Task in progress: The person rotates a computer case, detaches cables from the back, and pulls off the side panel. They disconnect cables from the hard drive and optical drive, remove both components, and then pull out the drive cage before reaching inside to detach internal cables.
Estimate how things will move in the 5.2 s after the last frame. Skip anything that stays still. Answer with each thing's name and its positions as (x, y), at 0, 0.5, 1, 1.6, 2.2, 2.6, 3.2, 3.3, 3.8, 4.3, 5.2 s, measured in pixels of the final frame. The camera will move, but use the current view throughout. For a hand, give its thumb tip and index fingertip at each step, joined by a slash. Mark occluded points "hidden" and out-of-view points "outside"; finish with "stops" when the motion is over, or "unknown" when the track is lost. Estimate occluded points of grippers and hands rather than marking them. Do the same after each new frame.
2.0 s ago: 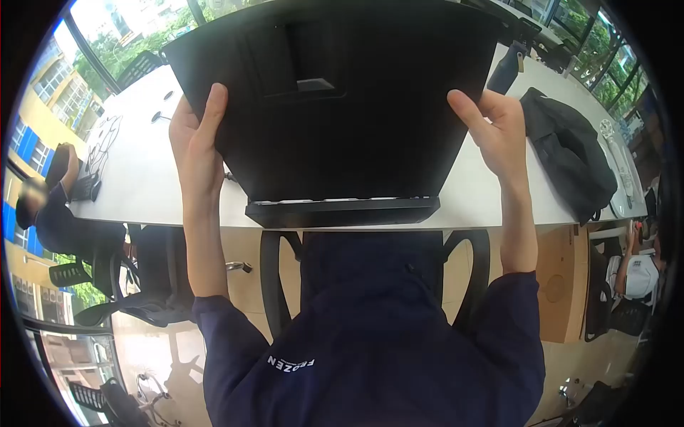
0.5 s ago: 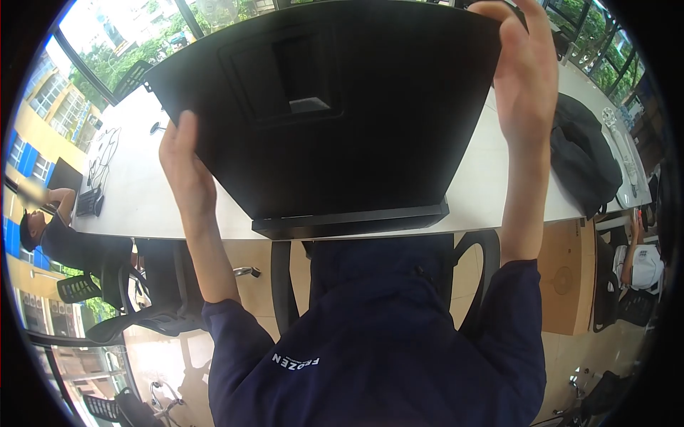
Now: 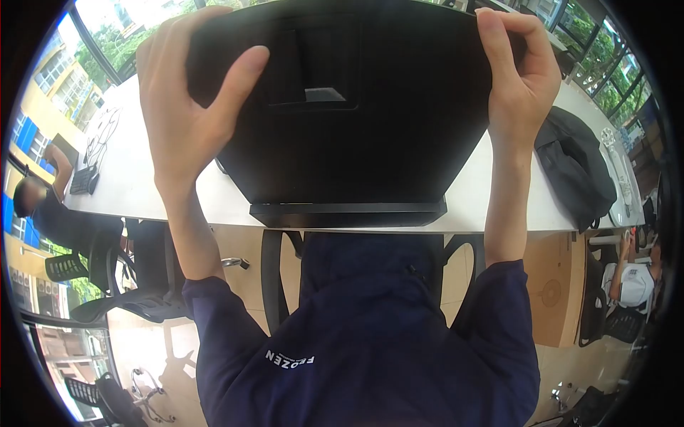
black computer side panel: (344, 115) (353, 110) (346, 108) (347, 115) (344, 109) (345, 120) (344, 130) (344, 133) (345, 141) stops
left hand: (254, 51)/(227, 13) (280, 37)/(249, 9) (299, 37)/(269, 20) (302, 46)/(277, 32) (292, 29)/(268, 18) (298, 47)/(280, 37) (305, 61)/(289, 54) (306, 64)/(291, 58) (309, 82)/(297, 76) (308, 79)/(297, 86) (317, 77)/(305, 91)
right hand: (489, 13)/(489, 26) outside/(448, 14) (421, 9)/(421, 21) (407, 27)/(408, 37) (427, 8)/(426, 20) (405, 32)/(403, 39) (401, 50)/(399, 55) (399, 54)/(396, 60) (396, 76)/(391, 76) (380, 77)/(381, 76) (360, 78)/(375, 91)

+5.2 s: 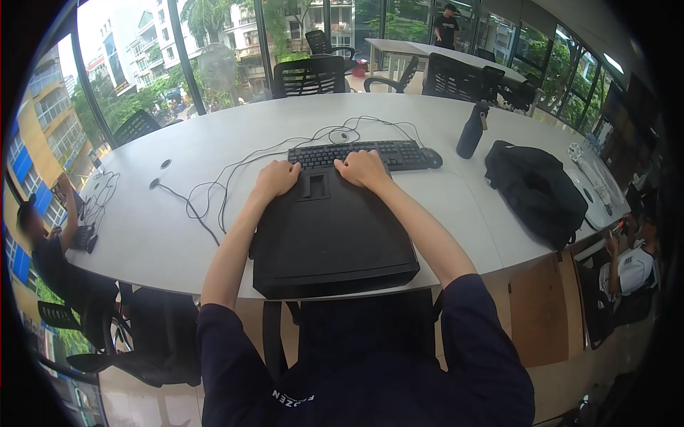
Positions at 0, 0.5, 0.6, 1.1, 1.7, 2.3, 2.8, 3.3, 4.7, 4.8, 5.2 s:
black computer side panel: (329, 221) (331, 225) (331, 224) (331, 223) (332, 222) (330, 222) (330, 221) (330, 224) (353, 213) (351, 215) (352, 225)
black computer case: (331, 235) (331, 235) (331, 235) (331, 235) (331, 235) (331, 235) (331, 235) (330, 231) (358, 193) (349, 202) (342, 208)
left hand: (300, 165)/(290, 177) (299, 164)/(291, 175) (299, 164)/(290, 175) (314, 171)/(293, 181) (312, 166)/(295, 178) (306, 163)/(292, 174) (282, 169)/(276, 158) (276, 176)/(287, 187) (277, 169)/(267, 125) (280, 177)/(261, 127) (265, 189)/(256, 142)
right hand: (336, 163)/(350, 173) (337, 161)/(352, 168) (337, 160)/(352, 168) (328, 167)/(352, 175) (328, 167)/(353, 174) (335, 154)/(353, 168) (357, 154)/(362, 157) (379, 165)/(368, 178) (447, 170)/(450, 136) (448, 173)/(447, 131) (447, 184)/(450, 131)

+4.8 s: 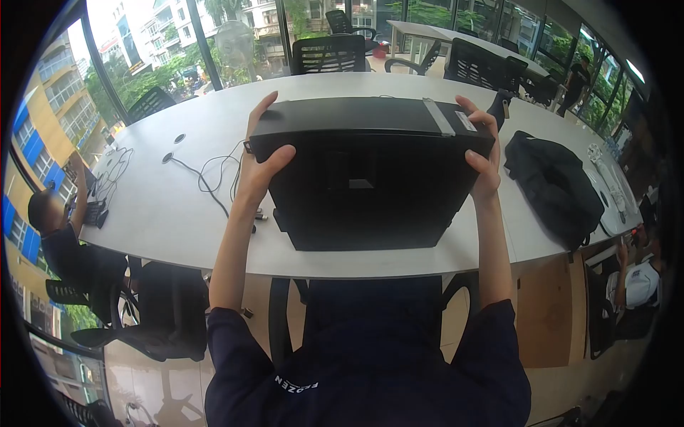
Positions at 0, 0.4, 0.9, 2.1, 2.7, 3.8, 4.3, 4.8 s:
black computer side panel: (367, 192) (367, 203) (370, 204) (384, 176) hidden (329, 200) (318, 210) (319, 211)
black computer case: (367, 171) (367, 177) (372, 178) (376, 154) hidden (329, 177) (310, 181) (311, 181)
thick black power cable: (203, 179) (203, 179) (203, 179) (197, 194) (210, 192) (214, 198) (211, 207) (212, 206)
left hand: (294, 149)/(276, 98) (277, 160)/(270, 113) (280, 162)/(272, 116) (253, 232)/(251, 222) (283, 207)/(287, 203) (285, 214)/(288, 212) (286, 233)/(283, 231) (289, 230)/(287, 228)
right hand: (470, 156)/(470, 112) (469, 167)/(474, 114) (464, 165)/(475, 120) (478, 136)/(471, 105) unknown

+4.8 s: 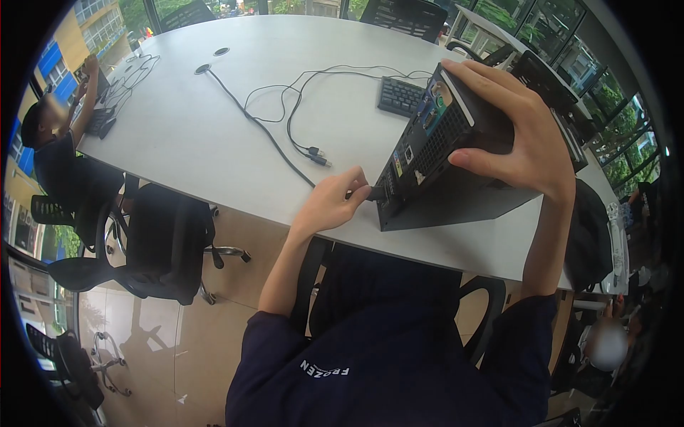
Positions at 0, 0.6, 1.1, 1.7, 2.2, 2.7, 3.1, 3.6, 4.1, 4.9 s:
black computer side panel: (465, 194) (460, 195) (464, 194) (459, 196) (464, 193) (465, 195) (476, 194) (482, 195) (477, 196) (473, 198)
black computer case: (460, 155) (457, 156) (462, 153) (456, 158) (463, 162) (464, 165) (478, 165) (488, 170) (482, 169) (479, 171)
thick black power cable: (267, 135) (270, 135) (272, 133) (272, 137) (275, 138) (277, 140) stops
black keyboard USB cable: (294, 109) (294, 109) (294, 109) (294, 109) (294, 109) (294, 109) (294, 109) (306, 101) (347, 120) (347, 123)
left hand: (368, 190)/(362, 187) (375, 186)/(368, 186) (356, 198)/(349, 188) (364, 193)/(354, 191) (370, 189)/(358, 187) (369, 187)/(357, 187) (349, 174)/(348, 168) (331, 158)/(331, 154) (377, 159)/(377, 154) (386, 158)/(390, 155)

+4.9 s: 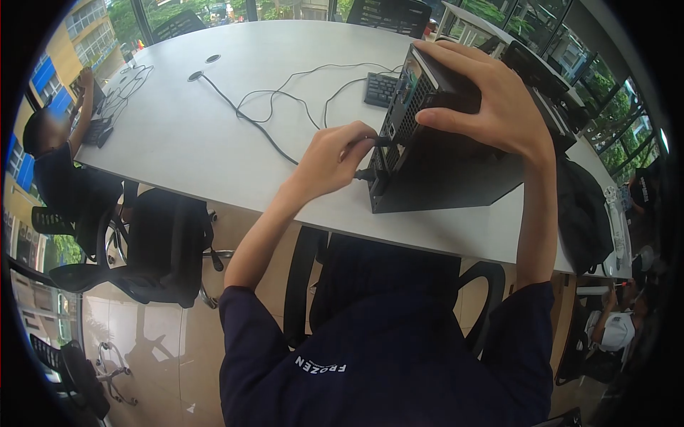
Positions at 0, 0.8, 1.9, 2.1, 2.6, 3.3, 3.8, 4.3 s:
black computer side panel: (451, 169) (456, 169) (453, 170) (454, 168) (451, 170) (457, 170) (469, 162) (483, 154)
black computer case: (454, 142) (457, 142) (455, 143) (456, 141) (453, 143) (461, 144) (476, 133) (483, 129)
thin black mouse USB cable: (262, 91) (266, 93) (268, 110) (269, 108) (267, 110) (276, 104) (278, 96) (278, 96)
left hand: (368, 142)/(372, 139) (333, 112)/(332, 118) (374, 130)/(367, 138) (379, 128)/(373, 133) (383, 130)/(381, 134) (377, 130)/(366, 159) (395, 118)/(398, 99) (451, 168)/(421, 109)
right hand: (427, 120)/(425, 44) (422, 118)/(433, 45) (423, 116)/(431, 46) (423, 118)/(431, 45) (422, 117)/(430, 45) (424, 119)/(425, 46) (482, 137)/(469, 77) (571, 136)/(554, 107)

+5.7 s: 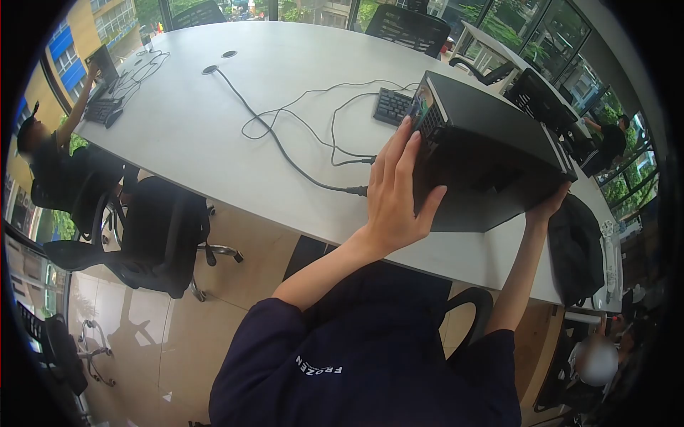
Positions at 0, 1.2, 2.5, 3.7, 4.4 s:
black computer side panel: (486, 184) (480, 185) (433, 176) (394, 122) (387, 65)
black computer case: (481, 158) (481, 161) (443, 154) (359, 131) (347, 91)
left hand: (438, 187)/(413, 133) (434, 190)/(414, 141) (460, 284)/(460, 225) (334, 230)/(319, 159) (355, 164)/(300, 132)
right hand: (569, 182)/(552, 159) (565, 180)/(546, 160) (549, 226)/(541, 194) (358, 179)/(430, 109) (310, 114)/(325, 57)

